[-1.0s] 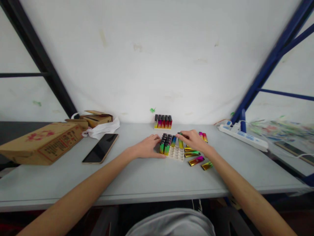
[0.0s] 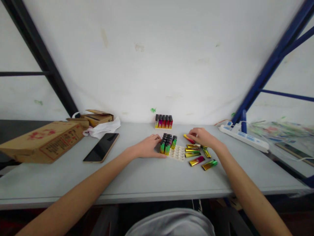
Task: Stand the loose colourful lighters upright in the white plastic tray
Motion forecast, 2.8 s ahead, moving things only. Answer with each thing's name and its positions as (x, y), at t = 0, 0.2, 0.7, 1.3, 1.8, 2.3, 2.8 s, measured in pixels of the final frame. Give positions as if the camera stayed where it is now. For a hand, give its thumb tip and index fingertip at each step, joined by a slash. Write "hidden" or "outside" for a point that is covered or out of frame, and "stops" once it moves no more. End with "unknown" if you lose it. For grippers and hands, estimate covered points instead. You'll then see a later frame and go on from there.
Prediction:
silver and gold lighter: (193, 146) (193, 146) (190, 129) (183, 135) (180, 137) (182, 134) (174, 144)
right hand: (186, 136)/(190, 140) (191, 143)/(191, 143) (190, 130)/(187, 130) (179, 131)/(178, 135) (177, 130)/(183, 142) (181, 127)/(179, 138) (175, 140)/(175, 139)

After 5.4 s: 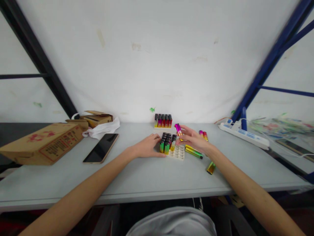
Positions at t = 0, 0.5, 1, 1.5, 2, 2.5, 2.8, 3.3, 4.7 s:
magenta and gold lighter: (179, 132) (183, 134) (181, 138) (182, 136) (173, 146) stops
magenta and gold lighter: (201, 134) (201, 134) (201, 134) (201, 134) (201, 134) (201, 134) (201, 134) (203, 134) (188, 132)
right hand: (179, 137)/(176, 129) (182, 126)/(181, 138) (177, 132)/(182, 140) (180, 130)/(177, 137) (174, 146)/(178, 142) (174, 147)/(179, 146) (172, 146)/(179, 146) (201, 131)/(206, 131) (183, 128)/(186, 135)

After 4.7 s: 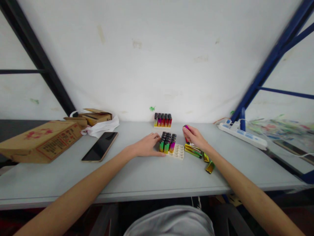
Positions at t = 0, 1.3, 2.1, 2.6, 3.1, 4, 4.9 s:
magenta and gold lighter: (187, 131) (175, 144) (172, 146) stops
silver and gold lighter: (200, 142) (200, 142) (200, 142) (200, 142) (197, 145) (187, 131) (186, 136)
right hand: (183, 128)/(185, 134) (174, 142)/(174, 142) (172, 150)/(170, 140) (192, 136)/(191, 136) (194, 147)/(194, 145) (186, 125)/(186, 135) (183, 129)/(189, 139)

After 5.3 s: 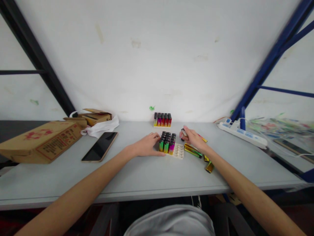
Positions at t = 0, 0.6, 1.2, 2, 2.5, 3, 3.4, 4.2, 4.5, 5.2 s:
silver and gold lighter: (184, 133) (182, 132) (178, 138) (178, 140) stops
green and gold lighter: (193, 152) (193, 152) (193, 152) (193, 152) (189, 149) (186, 144) (186, 137) (187, 134) stops
right hand: (183, 126)/(182, 138) (181, 130)/(178, 131) (179, 136)/(179, 134) (189, 139)/(189, 138) (190, 153)/(186, 144) (186, 147)/(187, 140) (186, 137)/(184, 135) (185, 134)/(183, 132) (186, 125)/(187, 134) (186, 124)/(186, 137)

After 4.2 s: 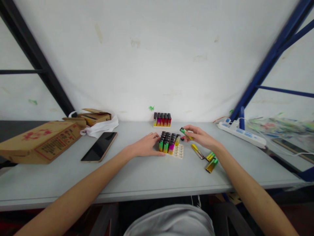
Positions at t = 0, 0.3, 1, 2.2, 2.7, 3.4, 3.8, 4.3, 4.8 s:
green and gold lighter: (186, 134) (188, 132) (188, 133) (177, 142) stops
green and gold lighter: (211, 165) (211, 165) (211, 165) (211, 165) (211, 165) (200, 153) (203, 155) (196, 149) (194, 149)
green and gold lighter: (210, 156) (210, 156) (210, 156) (210, 156) (210, 156) (201, 148) (202, 151) (204, 148) (194, 123)
right hand: (184, 133)/(182, 131) (186, 125)/(186, 134) (185, 124)/(186, 136) (176, 142)/(182, 139) (199, 137)/(197, 135) (198, 152)/(193, 141) (207, 158)/(201, 153) (202, 150)/(200, 151) (191, 115)/(193, 123)

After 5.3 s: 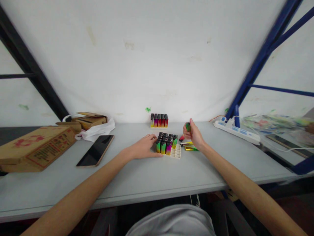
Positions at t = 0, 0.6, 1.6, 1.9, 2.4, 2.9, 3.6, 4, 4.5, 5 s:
green and gold lighter: (188, 128) (187, 133) (175, 144) (175, 145) (175, 145) (175, 145) (175, 145) (175, 145) (175, 145) hidden
silver and gold lighter: (186, 143) (186, 143) (186, 143) (186, 143) (186, 143) (184, 139) (181, 135) (182, 135) (181, 137) (173, 147)
right hand: (190, 119)/(189, 131) (185, 124)/(187, 136) (175, 141)/(177, 138) (176, 144)/(176, 140) (185, 133)/(184, 134) (182, 142)/(182, 140) (178, 132)/(185, 139) (180, 133)/(185, 140) (180, 133)/(179, 135) (174, 145)/(173, 141)

